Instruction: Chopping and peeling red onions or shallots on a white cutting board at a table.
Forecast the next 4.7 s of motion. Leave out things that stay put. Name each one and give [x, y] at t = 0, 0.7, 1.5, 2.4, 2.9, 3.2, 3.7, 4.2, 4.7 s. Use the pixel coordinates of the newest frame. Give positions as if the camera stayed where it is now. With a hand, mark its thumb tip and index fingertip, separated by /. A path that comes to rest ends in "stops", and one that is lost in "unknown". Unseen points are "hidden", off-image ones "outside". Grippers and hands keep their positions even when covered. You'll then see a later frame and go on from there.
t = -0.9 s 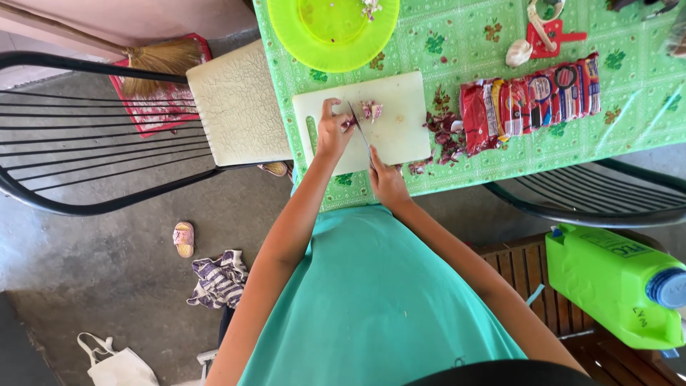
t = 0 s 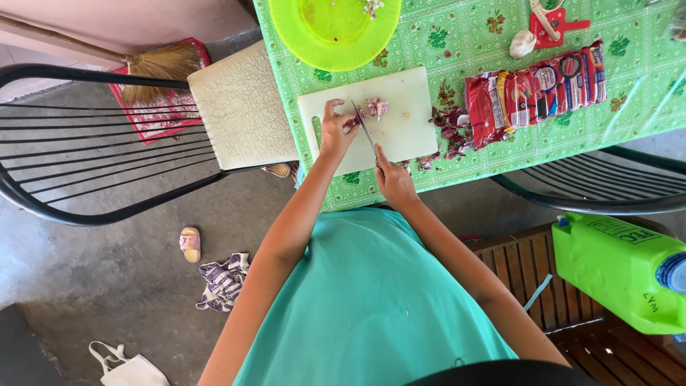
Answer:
kitchen knife: [368, 134] [376, 151] [369, 135] [367, 129] [370, 132] [366, 131] [365, 131] [373, 141] [367, 139]
right hand: [376, 168]/[379, 141] [385, 184]/[388, 158] [374, 169]/[379, 142] [373, 164]/[378, 137] [376, 166]/[381, 140] [373, 165]/[377, 139] [375, 163]/[375, 137] [385, 173]/[385, 148] [377, 170]/[378, 144]

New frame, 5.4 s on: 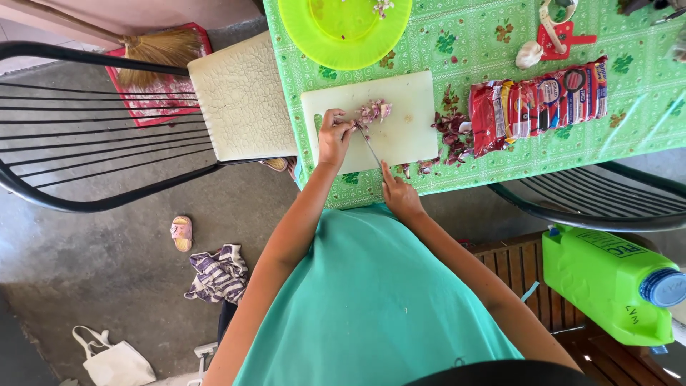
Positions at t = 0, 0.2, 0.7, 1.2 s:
kitchen knife: [373, 152] [372, 147] [369, 145] [423, 133]
right hand: [383, 183]/[384, 159] [382, 179]/[383, 154] [378, 175]/[378, 149] [417, 166]/[428, 143]

